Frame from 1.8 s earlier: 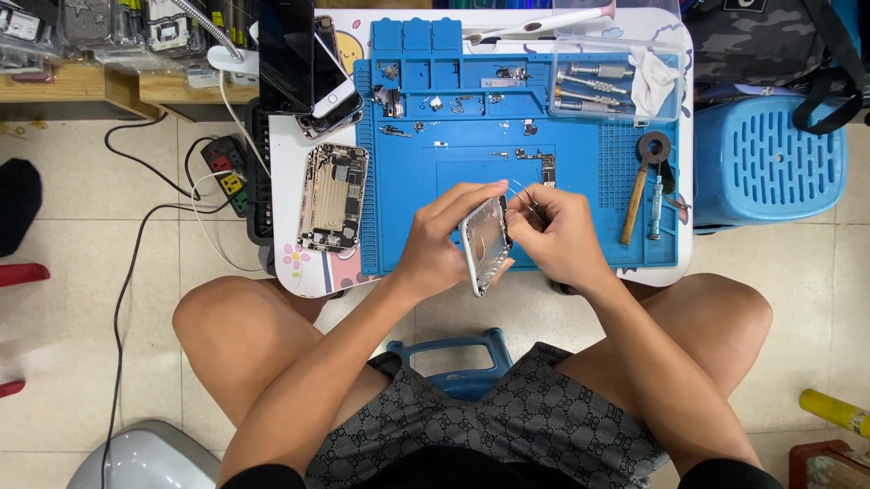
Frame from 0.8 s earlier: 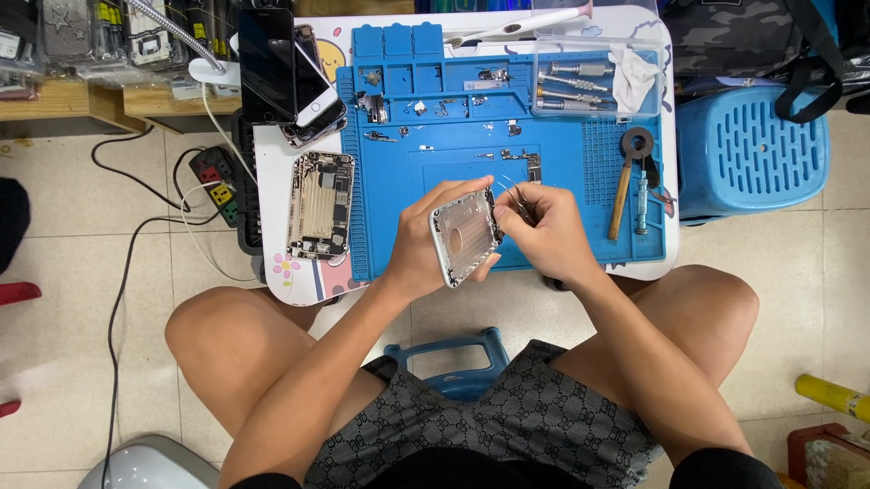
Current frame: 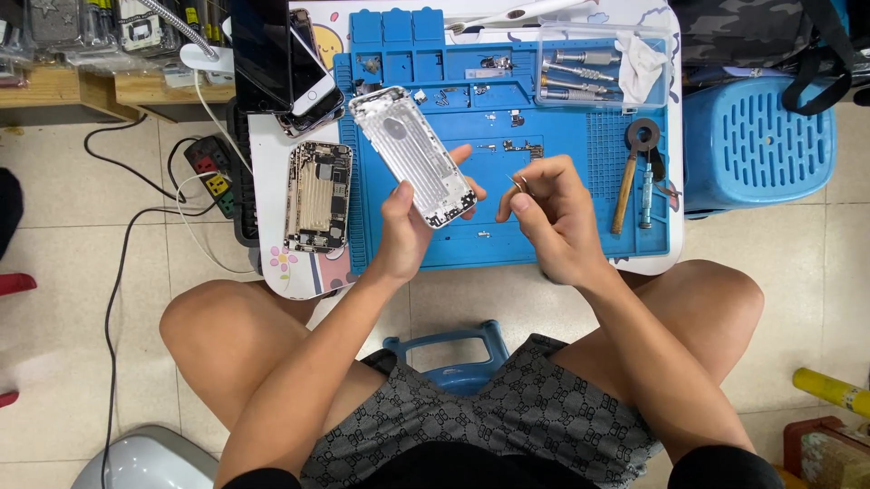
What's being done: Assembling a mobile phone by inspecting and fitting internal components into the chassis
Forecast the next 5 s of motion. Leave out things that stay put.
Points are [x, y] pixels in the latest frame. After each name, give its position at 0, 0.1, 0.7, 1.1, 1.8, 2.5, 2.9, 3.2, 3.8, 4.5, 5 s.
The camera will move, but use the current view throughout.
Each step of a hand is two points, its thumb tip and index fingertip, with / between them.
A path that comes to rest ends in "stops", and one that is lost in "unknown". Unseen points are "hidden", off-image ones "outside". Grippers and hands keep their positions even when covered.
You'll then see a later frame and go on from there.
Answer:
silver phone back housing: [413, 156] [421, 154] [449, 157] [453, 158] [460, 160] [465, 163] [465, 163] [468, 163] [467, 162] [460, 161] [458, 159]
metal tweezers: [533, 197] [523, 204] [501, 237] stops
left hand: [403, 183]/[462, 148] [404, 180]/[469, 150] [414, 183]/[493, 164] [419, 187]/[495, 165] [423, 192]/[498, 170] [432, 192]/[503, 173] [432, 190]/[503, 172] [439, 194]/[504, 179] [435, 194]/[504, 176] [426, 193]/[499, 175] [421, 193]/[497, 174]
right hand: [517, 194]/[514, 180] [511, 201]/[504, 192] [484, 230]/[473, 220] [481, 233]/[472, 228] [478, 235]/[470, 233] [477, 233]/[467, 237] [475, 231]/[467, 236] [477, 235]/[470, 237] [478, 231]/[467, 237] stops

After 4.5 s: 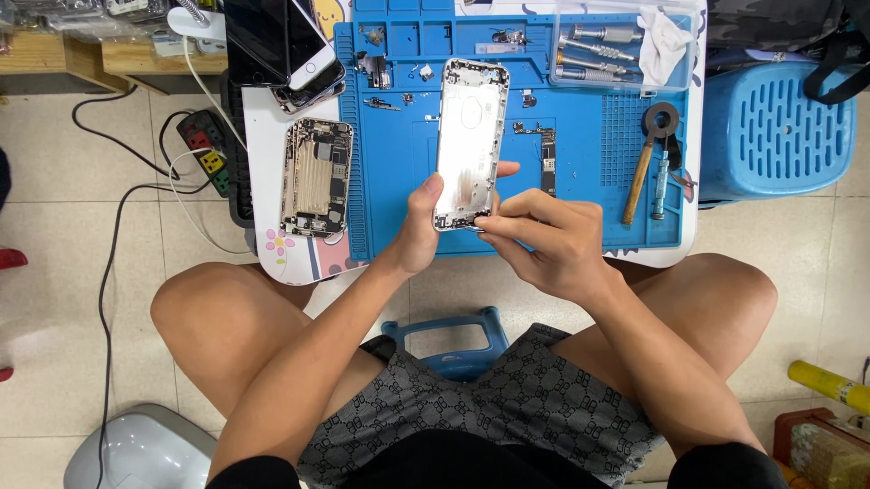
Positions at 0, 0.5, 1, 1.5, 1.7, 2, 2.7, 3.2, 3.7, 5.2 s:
left hand: [433, 178]/[511, 160] [428, 178]/[508, 159] [434, 178]/[513, 164] [446, 180]/[519, 171] [445, 180]/[519, 171] [444, 180]/[519, 171] [437, 173]/[515, 163] [440, 176]/[518, 164] [435, 184]/[508, 165] [411, 173]/[514, 153]

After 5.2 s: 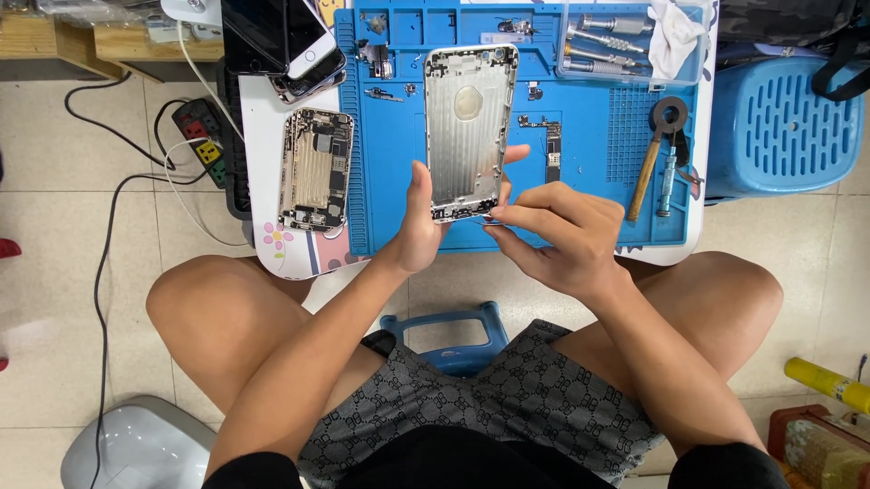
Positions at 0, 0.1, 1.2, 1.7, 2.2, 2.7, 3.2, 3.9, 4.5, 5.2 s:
left hand: [414, 167]/[520, 147] [413, 161]/[519, 146] [420, 155]/[503, 149] [423, 156]/[506, 150] stops

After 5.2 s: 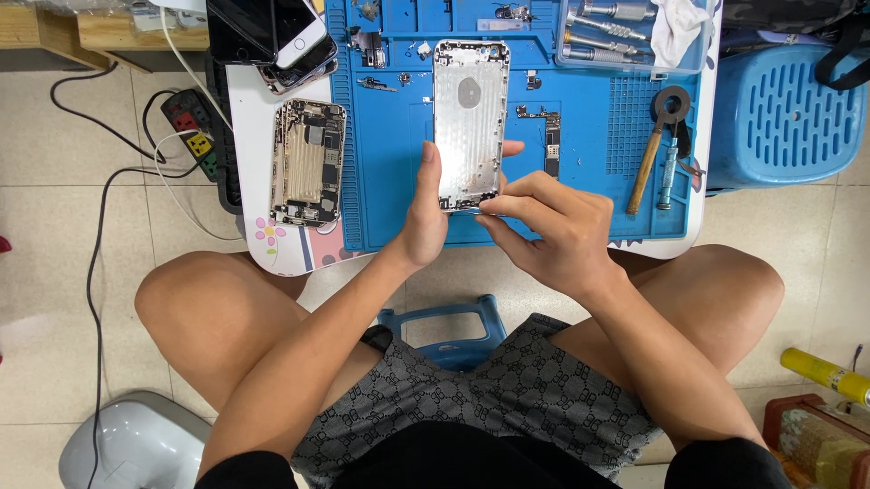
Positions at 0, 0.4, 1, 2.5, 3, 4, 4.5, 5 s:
silver phone back housing: [470, 126] [472, 127] [472, 126] [464, 125] [458, 118] [446, 118] [420, 150] [481, 177]
metal tweezers: [507, 216] [507, 218] [507, 216] [511, 216] [530, 203] [610, 136] [619, 144] [619, 144]
left hand: [422, 146]/[518, 144] [424, 149]/[515, 146] [427, 150]/[511, 146] [418, 146]/[508, 141] [411, 141]/[508, 133] [405, 176]/[499, 120] [481, 195]/[478, 127] [505, 261]/[500, 117]
right hand: [486, 202]/[482, 208] [488, 203]/[483, 210] [487, 205]/[484, 209] [490, 204]/[487, 205] [503, 197]/[504, 188] [606, 130]/[619, 106] [508, 174]/[487, 195] [555, 143]/[536, 155]

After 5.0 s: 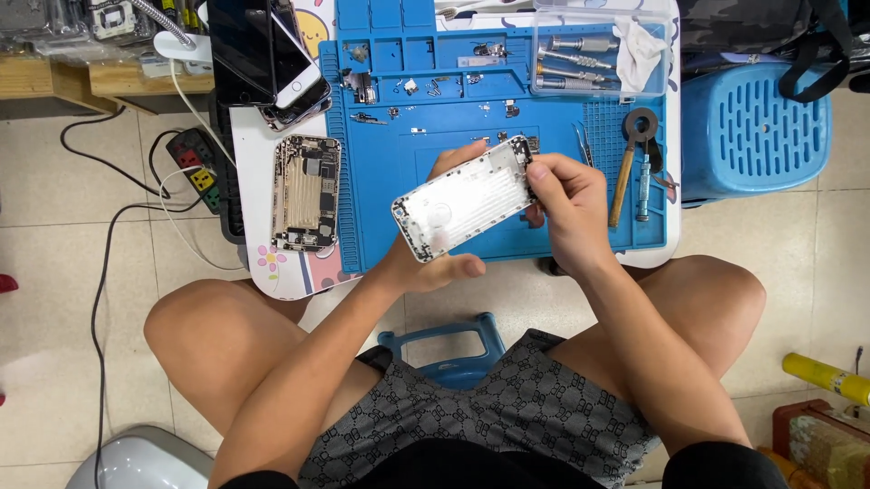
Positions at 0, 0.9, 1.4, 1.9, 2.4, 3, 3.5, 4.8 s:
silver phone back housing: [465, 198] [482, 247] [485, 258] [489, 261] [488, 261] [478, 256] [478, 249] [473, 238]
left hand: [489, 273]/[477, 144] [480, 203]/[483, 183] [478, 214]/[479, 201] [477, 212]/[483, 204] [474, 208]/[479, 198] [459, 189]/[476, 188] [461, 187]/[472, 195] [457, 170]/[472, 177]
right hand: [532, 164]/[515, 176] [495, 197]/[475, 198] [490, 204]/[479, 215] [491, 206]/[482, 217] [491, 205]/[482, 217] [492, 203]/[478, 218] [494, 193]/[491, 222] [494, 186]/[483, 211]

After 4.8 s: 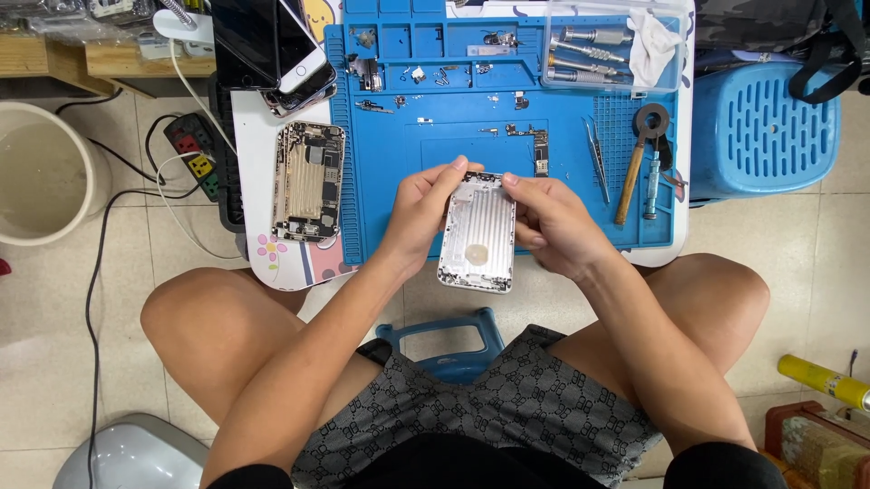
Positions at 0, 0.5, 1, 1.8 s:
silver phone back housing: [480, 232] [489, 156] [466, 170] [462, 167]
left hand: [467, 163]/[481, 170] [452, 158]/[447, 123] [425, 165]/[431, 135] [424, 169]/[410, 137]
right hand: [504, 180]/[491, 205] [522, 153]/[521, 150] [499, 194]/[504, 134] [486, 194]/[498, 134]

